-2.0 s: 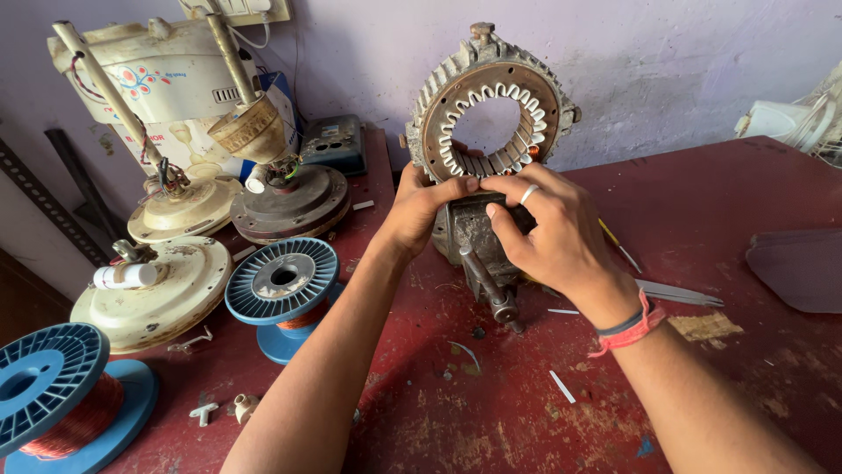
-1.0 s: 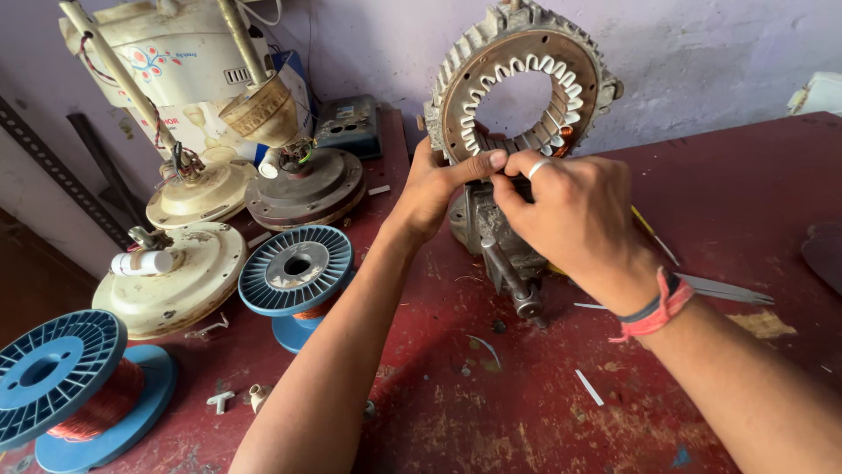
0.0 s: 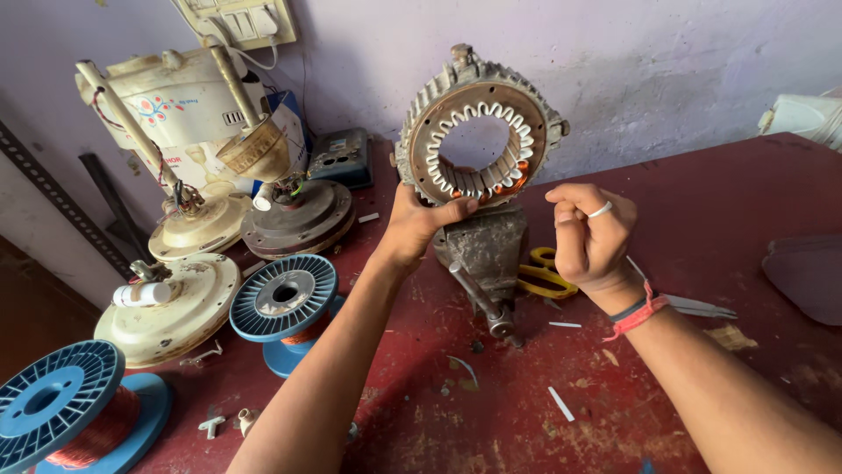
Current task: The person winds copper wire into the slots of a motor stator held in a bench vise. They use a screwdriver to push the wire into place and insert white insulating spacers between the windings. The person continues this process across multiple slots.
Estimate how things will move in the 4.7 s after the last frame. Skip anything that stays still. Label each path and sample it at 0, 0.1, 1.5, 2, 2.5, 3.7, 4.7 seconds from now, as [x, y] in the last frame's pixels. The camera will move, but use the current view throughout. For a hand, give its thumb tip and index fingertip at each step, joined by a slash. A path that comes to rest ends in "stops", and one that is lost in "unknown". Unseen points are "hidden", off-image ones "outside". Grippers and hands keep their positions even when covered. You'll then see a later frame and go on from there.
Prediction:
left hand: [473, 206]/[460, 166] [475, 207]/[464, 168] [246, 267]/[244, 262] [404, 251]/[399, 231] [401, 236]/[384, 224] [380, 196]/[343, 196] [396, 208]/[371, 213]
right hand: [568, 204]/[554, 195] [575, 199]/[560, 196] [579, 201]/[567, 200] [560, 205]/[557, 202] [543, 208]/[543, 208] [537, 228]/[528, 215] [531, 236]/[524, 227]

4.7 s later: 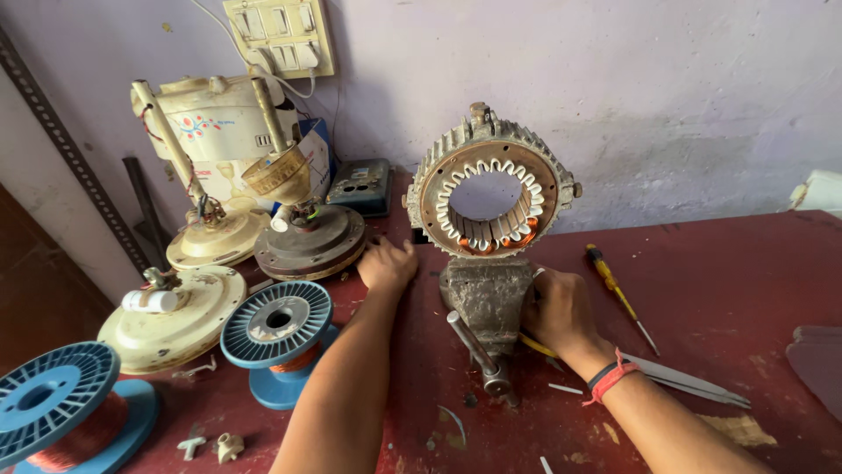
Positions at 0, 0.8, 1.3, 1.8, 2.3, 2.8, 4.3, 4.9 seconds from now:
small blue spool of copper wire: [283, 341] [283, 341] [283, 341] [223, 246] [337, 310] [382, 337] [379, 352] [379, 352]
longer white insulating paper piece: [261, 286] [261, 286] [261, 286] [261, 286] [261, 286] [261, 286] hidden [368, 177]
yellow-handled scissors: [647, 370] [647, 370] [647, 370] [647, 370] [647, 370] [647, 370] [647, 370] [623, 395]
left hand: [405, 243]/[382, 245] [416, 357]/[420, 348] [329, 355]/[319, 301] [207, 247]/[179, 216] [353, 314]/[343, 286] [374, 344]/[379, 299] [301, 307]/[292, 299] [378, 193]/[364, 171]
right hand: [528, 288]/[522, 278] [524, 292]/[534, 297] [523, 297]/[529, 290] [529, 294]/[532, 286] [560, 296]/[565, 290] [544, 307]/[551, 298] [539, 306]/[551, 307] [526, 352]/[550, 311]

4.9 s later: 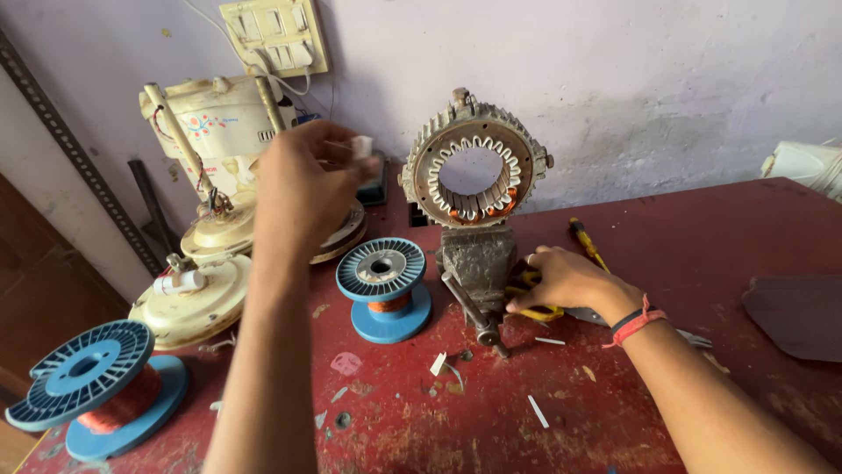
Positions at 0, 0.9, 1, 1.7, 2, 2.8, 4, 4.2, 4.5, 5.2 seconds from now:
longer white insulating paper piece: [360, 147] [441, 382] stops
thin copper wire strand: hidden hidden hidden [449, 253] [460, 256] [500, 253] [502, 260] [500, 243] [488, 225] [482, 239]
left hand: [370, 163]/[356, 144] [430, 294]/[438, 283] [426, 254]/[419, 255] [440, 239]/[442, 236] [445, 233]/[464, 223] [471, 245]/[476, 238] [448, 216]/[449, 212] [448, 217]/[446, 214] [450, 215]/[446, 212] [350, 143]/[400, 157]
right hand: [512, 311]/[533, 275] [517, 265]/[525, 263] [537, 232]/[537, 236] [462, 271]/[471, 258] [474, 259]/[482, 259] [512, 224]/[523, 242] [542, 210]/[537, 226] [520, 214]/[526, 226] [499, 226]/[513, 211] [484, 220]/[474, 199]

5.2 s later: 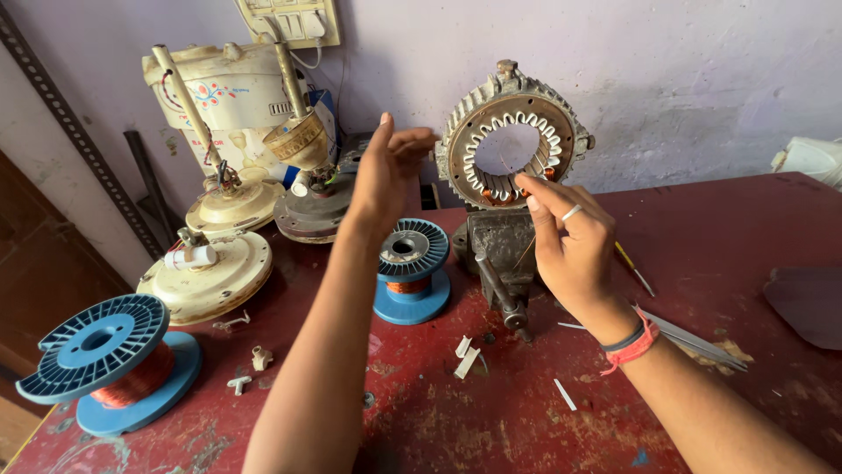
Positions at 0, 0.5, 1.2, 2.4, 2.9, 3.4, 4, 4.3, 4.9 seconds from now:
thin copper wire strand: [529, 217] [520, 195] [510, 193] [513, 192] [508, 191] [500, 198] [506, 202] [508, 204] [489, 205]
left hand: [387, 114]/[435, 132] [420, 114]/[470, 132] [428, 114]/[489, 138] [433, 114]/[483, 138] [427, 115]/[482, 145] [431, 117]/[480, 138] [435, 120]/[481, 140] [432, 120]/[483, 141] [423, 122]/[478, 145]
right hand: [531, 197]/[523, 175] [537, 195]/[523, 174] [521, 201]/[508, 176] [521, 197]/[516, 178] [512, 202]/[506, 175] [501, 206]/[499, 179] [527, 251]/[525, 227] [502, 214]/[517, 184] [493, 212]/[496, 203]

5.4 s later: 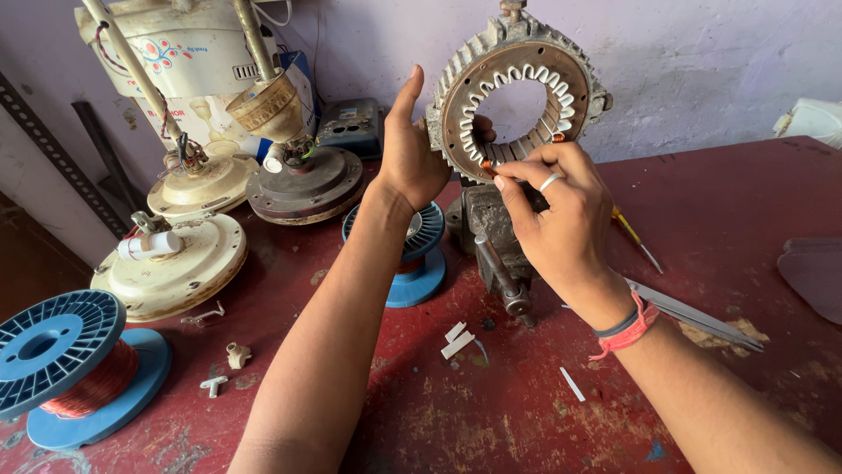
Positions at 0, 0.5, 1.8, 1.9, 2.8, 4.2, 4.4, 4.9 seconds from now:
thin copper wire strand: [495, 174] [496, 179] [494, 179] [496, 179] [495, 172] [499, 148] [512, 139] hidden
left hand: [410, 72]/[479, 103] [410, 71]/[480, 101] [440, 115]/[466, 114] [426, 125]/[472, 105] [500, 163]/[476, 116] [500, 170]/[484, 119] [502, 171]/[483, 111] [491, 167]/[487, 125]
right hand: [501, 181]/[506, 169] [503, 186]/[505, 174] [500, 187]/[504, 174] [502, 187]/[506, 173] [512, 188]/[521, 178] [504, 133]/[502, 127] [528, 123]/[510, 118] [509, 134]/[500, 135]

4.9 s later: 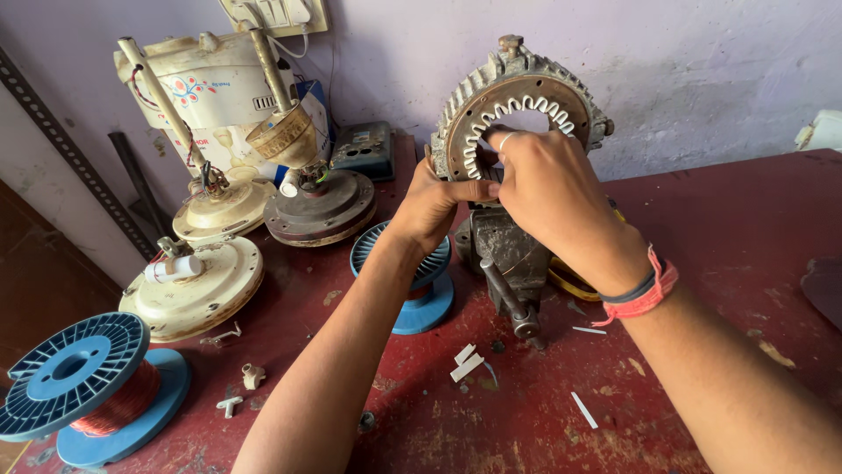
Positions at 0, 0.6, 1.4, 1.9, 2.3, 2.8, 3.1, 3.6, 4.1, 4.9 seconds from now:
thin copper wire strand: hidden hidden [511, 182] [512, 186] [523, 184] [512, 189] [513, 195] [524, 202] [532, 236] [538, 255]
left hand: [494, 195]/[490, 155] [490, 197]/[489, 156] [492, 199]/[491, 162] [493, 200]/[489, 167] [495, 206]/[494, 173] [495, 203]/[497, 175] [495, 201]/[496, 172] [495, 200]/[494, 170] [494, 202]/[498, 178] [494, 203]/[498, 176]
right hand: [510, 164]/[501, 165] [506, 161]/[490, 145] [521, 161]/[497, 151] [514, 177]/[505, 164] [533, 174]/[524, 166] [517, 179]/[517, 177] [514, 195]/[517, 187] [534, 199]/[528, 188] [538, 203]/[529, 202] [542, 239]/[534, 232]

